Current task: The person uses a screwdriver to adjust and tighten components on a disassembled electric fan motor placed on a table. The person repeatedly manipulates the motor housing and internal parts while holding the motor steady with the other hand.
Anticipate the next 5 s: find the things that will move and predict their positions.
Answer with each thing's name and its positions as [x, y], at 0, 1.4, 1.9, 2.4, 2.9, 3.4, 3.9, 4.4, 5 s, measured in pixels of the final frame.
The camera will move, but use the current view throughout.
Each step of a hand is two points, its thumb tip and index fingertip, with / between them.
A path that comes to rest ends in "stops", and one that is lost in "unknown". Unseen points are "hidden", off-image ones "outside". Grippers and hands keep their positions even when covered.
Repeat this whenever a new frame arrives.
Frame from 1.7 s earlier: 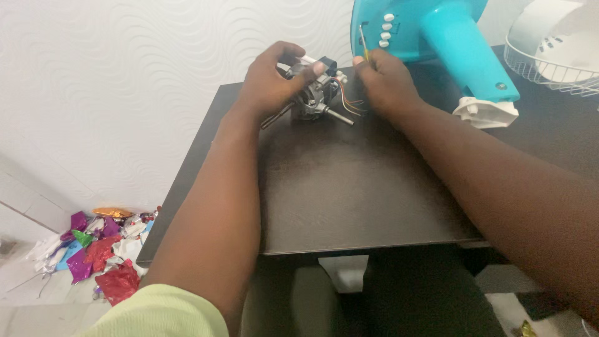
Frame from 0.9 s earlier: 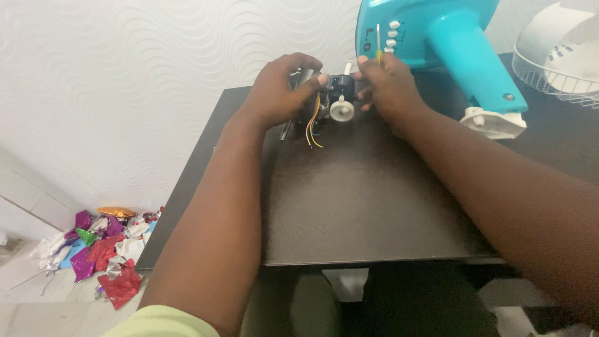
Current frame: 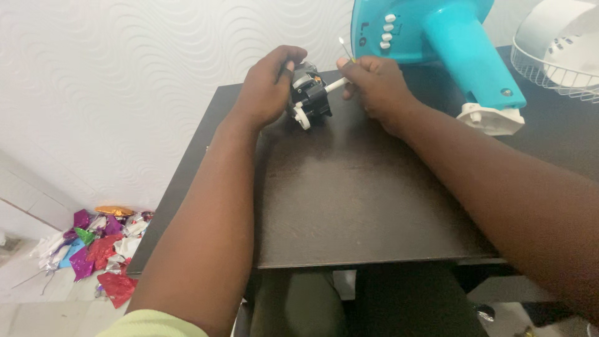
electric fan motor: [308, 95] [303, 94] [301, 93] [304, 91] [303, 92] [305, 89] [300, 89] stops
yellow-handled screwdriver: [350, 56] [322, 82] [322, 84] [321, 83] [319, 80] [319, 86] stops
white plastic oscillation knob: [337, 84] [302, 95] [309, 94] stops
left hand: [291, 65]/[302, 53] [300, 67]/[290, 62] [295, 75]/[290, 63] [298, 73]/[292, 64] [301, 74]/[292, 63] [301, 75]/[294, 63] [296, 76]/[290, 70] [282, 71]/[270, 99] [293, 102]/[269, 100]
right hand: [341, 64]/[347, 86] [310, 94]/[323, 104] [311, 101]/[322, 95] [313, 92]/[325, 98] [310, 92]/[325, 111] [311, 96]/[315, 113] [307, 103]/[312, 93] [304, 97]/[315, 94] [302, 102]/[312, 97]

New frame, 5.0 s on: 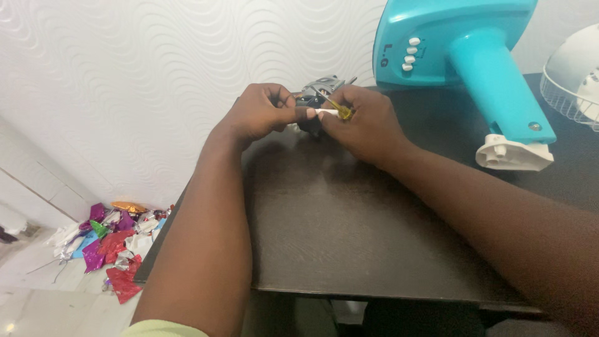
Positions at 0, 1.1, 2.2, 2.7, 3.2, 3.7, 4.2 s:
left hand: [313, 117]/[288, 114] [308, 117]/[294, 108] [310, 114]/[297, 104] stops
right hand: [322, 117]/[332, 112] [323, 114]/[338, 105] [329, 115]/[340, 100] [327, 104]/[345, 115] [325, 112]/[344, 115] [326, 111]/[344, 103] [328, 116]/[340, 102]

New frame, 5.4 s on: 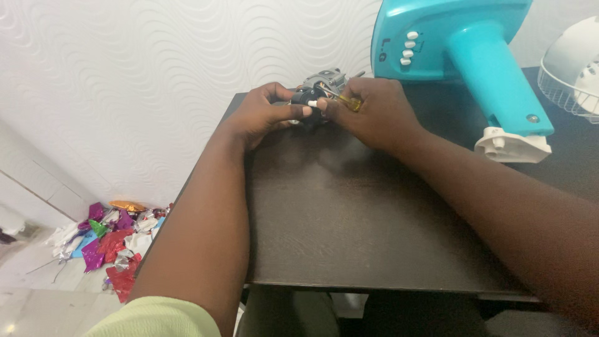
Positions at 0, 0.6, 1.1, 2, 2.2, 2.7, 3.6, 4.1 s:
right hand: [326, 111]/[344, 112] [325, 116]/[338, 93] [322, 113]/[332, 95] [325, 114]/[339, 98] [324, 109]/[346, 106] [322, 113]/[339, 92] [337, 122]/[340, 94] [338, 126]/[340, 93]

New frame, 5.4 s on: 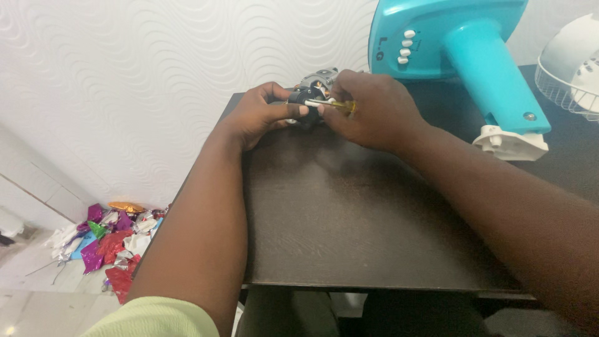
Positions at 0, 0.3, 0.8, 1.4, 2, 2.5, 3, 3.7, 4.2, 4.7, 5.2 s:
electric fan motor: [313, 95] [313, 95] [313, 95] [316, 98] [322, 95] [330, 93] stops
yellow-handled screwdriver: [337, 105] [337, 104] [341, 98] [354, 85] [371, 71] [380, 70] [390, 73] [428, 73] [511, 52] outside outside
white plastic oscillation knob: [319, 104] [321, 104] [314, 102] [328, 89] [342, 73] [351, 70] [364, 91] [399, 82] [462, 58] [581, 49] [584, 97]
left hand: [303, 111]/[293, 99] [303, 111]/[293, 99] [304, 111]/[293, 98] [306, 110]/[294, 94] [343, 94]/[325, 69] [354, 87]/[346, 80] [371, 97]/[364, 92] [393, 89]/[396, 83] [466, 73]/[461, 58] [577, 65]/[570, 49] [580, 101]/[568, 97]
right hand: [326, 113]/[341, 101] [323, 114]/[339, 94] [325, 103]/[348, 103] [341, 88]/[353, 89] [356, 71]/[355, 90] [363, 67]/[357, 91] [370, 75]/[369, 100] [410, 70]/[400, 100] [469, 66]/[470, 76] outside [593, 104]/[594, 107]

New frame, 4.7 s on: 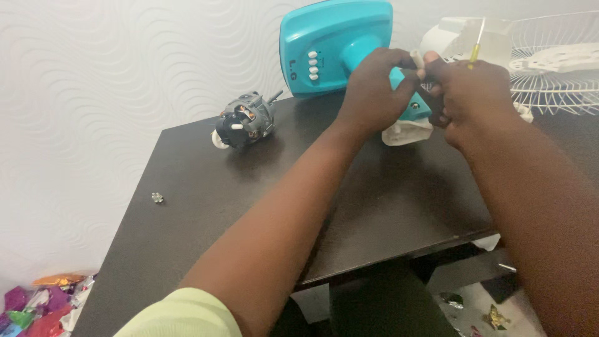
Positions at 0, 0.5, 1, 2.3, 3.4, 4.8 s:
electric fan motor: [244, 121] [244, 121] [244, 121] [244, 121] [244, 121] [231, 132]
yellow-handled screwdriver: [475, 51] [473, 86] [470, 86] [475, 82] [251, 94] [238, 131]
white plastic oscillation knob: [417, 61] [437, 94] hidden [438, 121] [420, 127] [420, 127]
left hand: [417, 73]/[410, 62] [433, 99]/[426, 96] [432, 104]/[429, 107] [333, 95]/[333, 96] [193, 62]/[199, 63] [196, 111]/[211, 128]
right hand: [429, 60]/[434, 74] [440, 100]/[443, 102] [447, 104]/[449, 104] [460, 93]/[470, 105] [256, 99]/[254, 96] [249, 127]/[250, 135]

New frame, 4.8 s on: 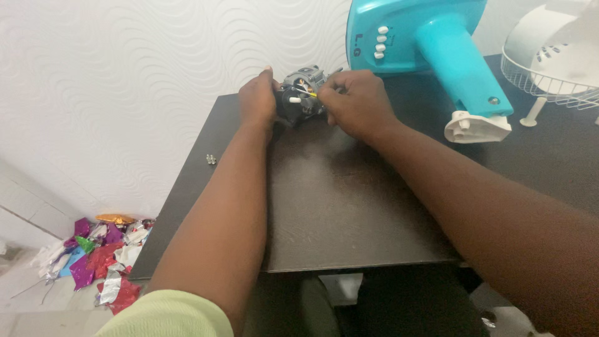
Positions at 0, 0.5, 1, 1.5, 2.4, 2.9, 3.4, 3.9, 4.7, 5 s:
left hand: [267, 70]/[278, 91] [272, 68]/[283, 85] [266, 65]/[275, 83] [275, 68]/[279, 84] [276, 92]/[282, 86] [277, 91]/[280, 86] [279, 95]/[282, 87] [279, 95]/[282, 86] [277, 90]/[281, 86] [274, 92]/[280, 86]
right hand: [324, 91]/[322, 101] [319, 96]/[317, 96] [320, 93]/[316, 83] [315, 94]/[318, 82] [314, 87]/[314, 70] [313, 86]/[314, 74] [317, 82]/[318, 71] [312, 89]/[313, 67] [317, 103]/[308, 75] [309, 94]/[312, 72]

